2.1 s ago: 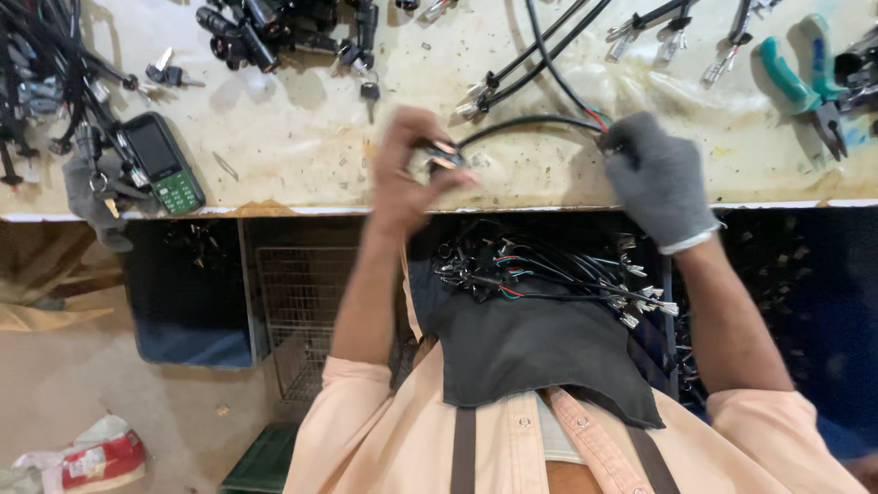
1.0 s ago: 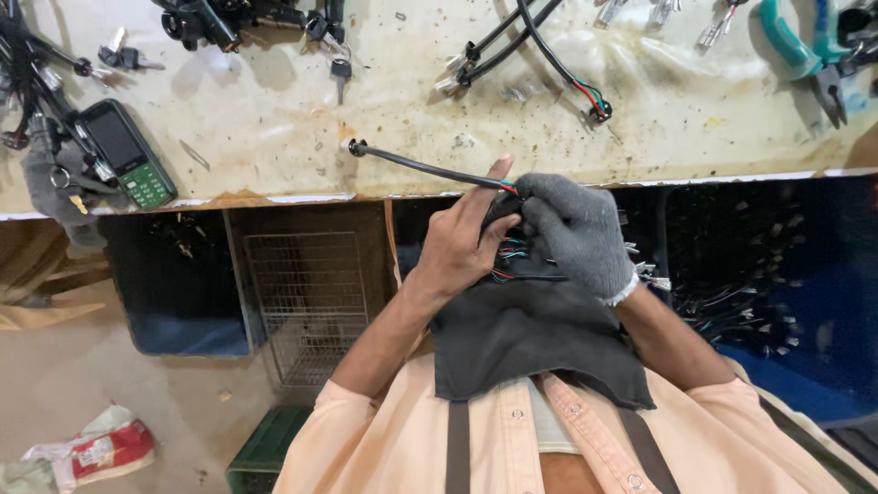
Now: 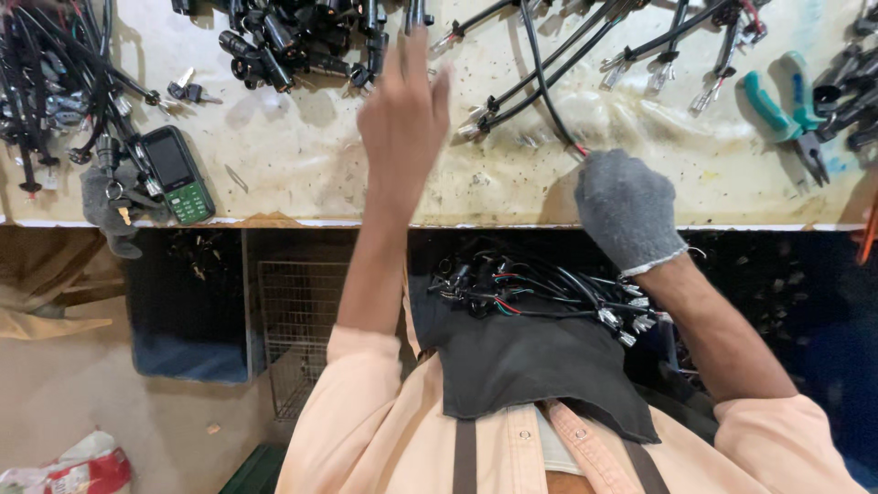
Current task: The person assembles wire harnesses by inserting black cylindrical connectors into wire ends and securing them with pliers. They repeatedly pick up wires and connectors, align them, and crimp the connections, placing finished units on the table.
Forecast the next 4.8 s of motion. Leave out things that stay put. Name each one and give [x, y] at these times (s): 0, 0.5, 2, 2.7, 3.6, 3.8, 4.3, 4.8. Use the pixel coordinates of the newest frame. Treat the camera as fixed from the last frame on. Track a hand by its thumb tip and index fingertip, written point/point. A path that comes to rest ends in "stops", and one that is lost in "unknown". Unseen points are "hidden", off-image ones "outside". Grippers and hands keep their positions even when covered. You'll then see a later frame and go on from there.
black wire harness: [542, 82] [545, 81] [486, 164] [563, 270] hidden hidden hidden hidden
black cylindrical connector: hidden [444, 91] [519, 249] hidden hidden hidden hidden hidden
bunch of black cylindrical connectors: hidden hidden hidden hidden outside [357, 29] [364, 98] [364, 98]
left hand: [445, 70]/[416, 35] [443, 109]/[440, 79] [533, 255]/[521, 225] [525, 267]/[552, 237] outside outside outside [453, 4]/outside
right hand: [586, 175]/[598, 176] [600, 168]/[599, 156] [545, 246]/[545, 227] [589, 187]/[580, 171] outside outside outside outside

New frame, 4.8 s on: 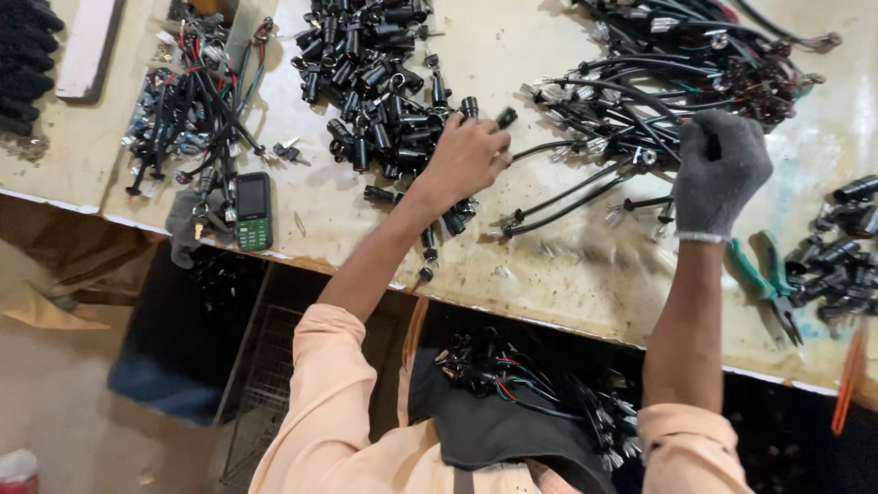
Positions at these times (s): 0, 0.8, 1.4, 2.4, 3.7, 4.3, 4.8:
black wire harness: [634, 99] [611, 237] [565, 270] [505, 268] hidden hidden hidden
black cylindrical connector: hidden [511, 335] [532, 340] [536, 342] hidden hidden hidden
black wire harness: [569, 209] [569, 209] [569, 209] [569, 209] [542, 272] [548, 255] [494, 284]
black cylindrical connector: hidden [429, 241] [429, 241] [429, 241] [433, 234] [529, 340] [524, 352]
left hand: [514, 151]/[506, 137] [538, 361]/[517, 335] [544, 355]/[548, 329] [550, 361]/[556, 302] [442, 234]/[431, 211] [535, 347]/[550, 333] [537, 365]/[542, 343]
right hand: [685, 122]/[693, 118] [642, 310]/[654, 306] [598, 369]/[602, 358] [558, 352]/[558, 356] [610, 313]/[622, 312] [615, 311]/[615, 296] [555, 372]/[541, 365]

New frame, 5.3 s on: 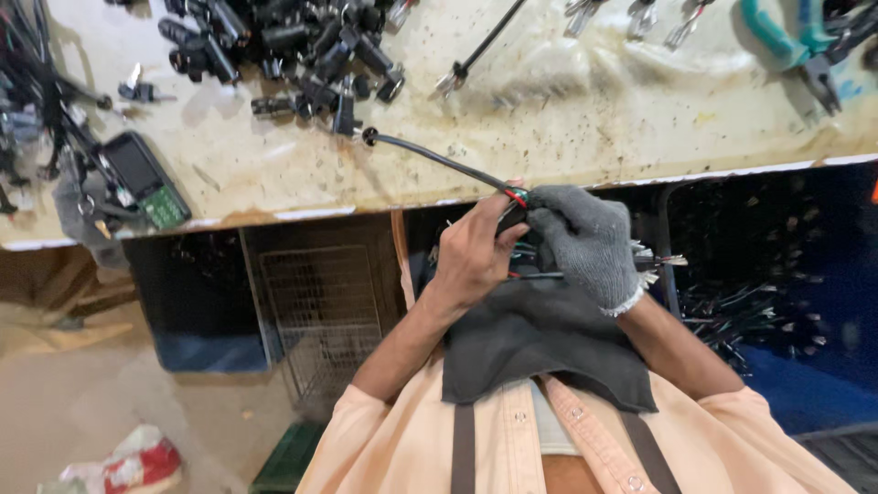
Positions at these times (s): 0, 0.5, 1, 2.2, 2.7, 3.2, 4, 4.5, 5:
black wire harness: [446, 161] [565, 191] hidden hidden hidden hidden hidden hidden hidden
black wire harness: hidden hidden hidden [612, 35] [622, 39] [457, 135] [460, 151] [481, 160] hidden
black cylindrical connector: hidden hidden hidden [506, 226] [496, 213] [499, 229] [511, 224] [526, 218] hidden
left hand: [523, 224]/[511, 187] [498, 246]/[535, 209] [452, 221]/[448, 200] [518, 238]/[524, 212] [503, 218]/[513, 200] [514, 223]/[524, 214] [532, 227]/[513, 184] [534, 246]/[548, 194] [492, 255]/[493, 231]
right hand: [536, 207]/[536, 191] [612, 127]/[605, 121] unknown

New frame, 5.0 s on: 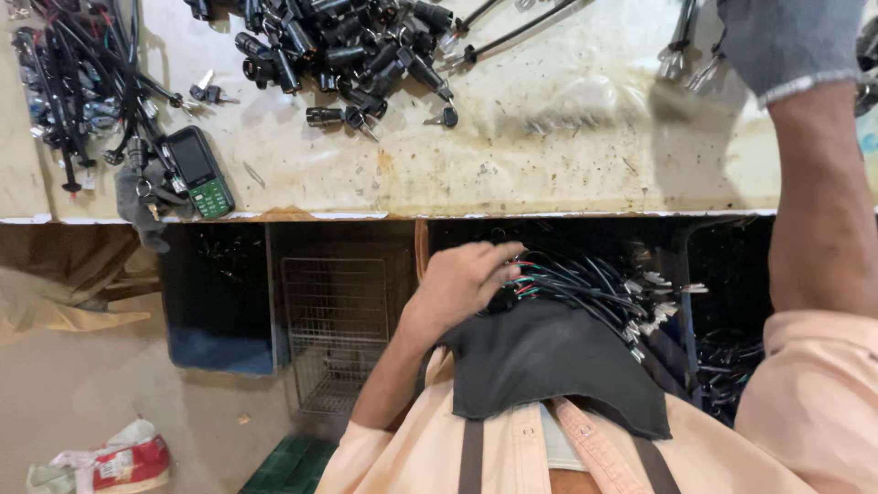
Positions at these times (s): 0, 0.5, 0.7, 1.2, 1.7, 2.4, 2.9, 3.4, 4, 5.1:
black wire harness: hidden [630, 63] [627, 55] [632, 86] [534, 139] [529, 150] [587, 288] hidden hidden hidden
black cylindrical connector: hidden [429, 81] [402, 103] [525, 233] [534, 245] [528, 250] hidden hidden hidden hidden
black wire harness: hidden hidden hidden hidden hidden hidden hidden [579, 86] [591, 79] [484, 201]
black cylindrical connector: hidden hidden hidden hidden hidden hidden hidden [419, 75] [438, 164] [536, 254]
left hand: [514, 274]/[516, 251] [437, 87]/[418, 49] [401, 110]/[398, 74] [529, 237]/[545, 221] [554, 250]/[548, 219] [554, 256]/[542, 191] [530, 304]/[539, 282] [428, 89]/[417, 64] [462, 177]/[431, 143] [552, 256]/[547, 229]
right hand: outside [695, 130]/[707, 122] [630, 160]/[646, 147] [654, 174]/[658, 160] [565, 235]/[574, 218] [563, 245]/[555, 237] [684, 69]/[685, 55] [620, 164]/[634, 158] [650, 158]/[646, 144] [565, 249]/[556, 229]

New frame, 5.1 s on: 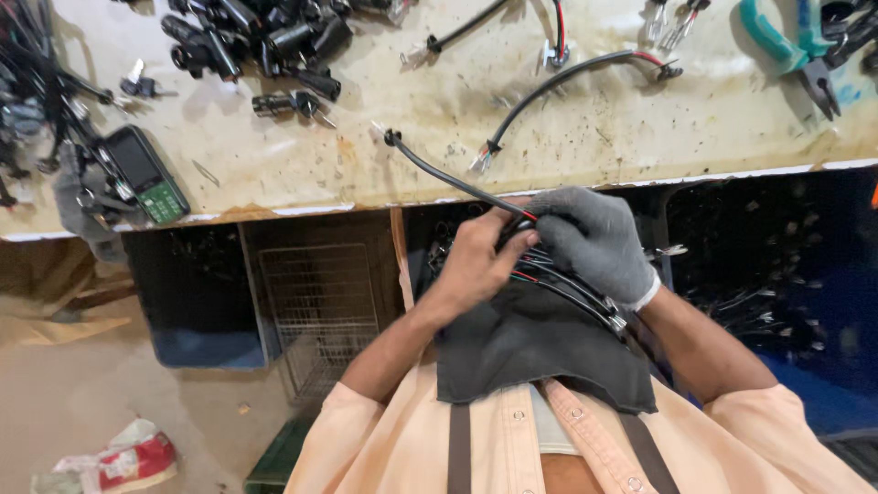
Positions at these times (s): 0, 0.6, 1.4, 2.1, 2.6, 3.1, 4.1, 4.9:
black wire harness: [456, 182] [439, 228] [577, 270] hidden hidden hidden hidden hidden
black cylindrical connector: [513, 233] [507, 219] [486, 259] hidden hidden hidden hidden hidden
black wire harness: [565, 73] [565, 73] [562, 82] [502, 97] [572, 38] [466, 130] [564, 269] hidden
black cylindrical connector: hidden hidden hidden hidden [481, 159] [506, 208] hidden hidden
black wire harness: [558, 21] [558, 21] [558, 21] [558, 21] [558, 21] [558, 21] outside outside
left hand: [530, 235]/[523, 207] [531, 216]/[514, 171] [492, 265]/[497, 238] [368, 4]/outside [480, 156]/[498, 135] [520, 216]/[512, 192] [501, 280]/[502, 255] [427, 174]/[475, 117]
right hand: [542, 227]/[532, 206] [540, 198]/[533, 191] [640, 84]/[661, 82] [595, 119]/[602, 103] [638, 127]/[645, 120] [537, 201]/[544, 183] [531, 51]/[549, 41] [597, 65]/[600, 56]

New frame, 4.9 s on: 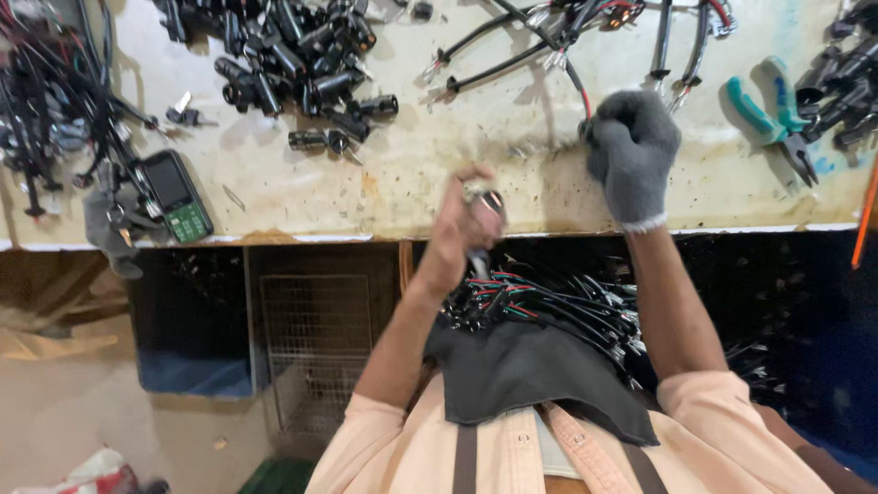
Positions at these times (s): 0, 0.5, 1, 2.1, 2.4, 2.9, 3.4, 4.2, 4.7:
black wire harness: [560, 58] [504, 153] [500, 154] hidden hidden hidden hidden hidden hidden
black cylindrical connector: [486, 209] [513, 257] [518, 255] hidden hidden hidden hidden hidden hidden
black wire harness: hidden hidden hidden hidden [512, 183] [540, 173] [554, 150] [475, 180] [461, 211]
black cylindrical connector: hidden hidden hidden hidden [340, 116] [355, 144] [484, 256] [510, 270] [511, 259]
pair of black wire harnesses: hidden hidden hidden hidden [516, 113] [533, 125] stops
left hand: [447, 214]/[492, 167] [529, 260]/[523, 233] [537, 261]/[521, 226] [421, 221]/[410, 193] [359, 142]/[354, 106] [369, 150]/[354, 127] [494, 246]/[498, 247] [525, 272]/[524, 246] [530, 267]/[512, 208]
right hand: [601, 129]/[605, 121] [532, 247]/[534, 232] [545, 245]/[542, 233] unknown

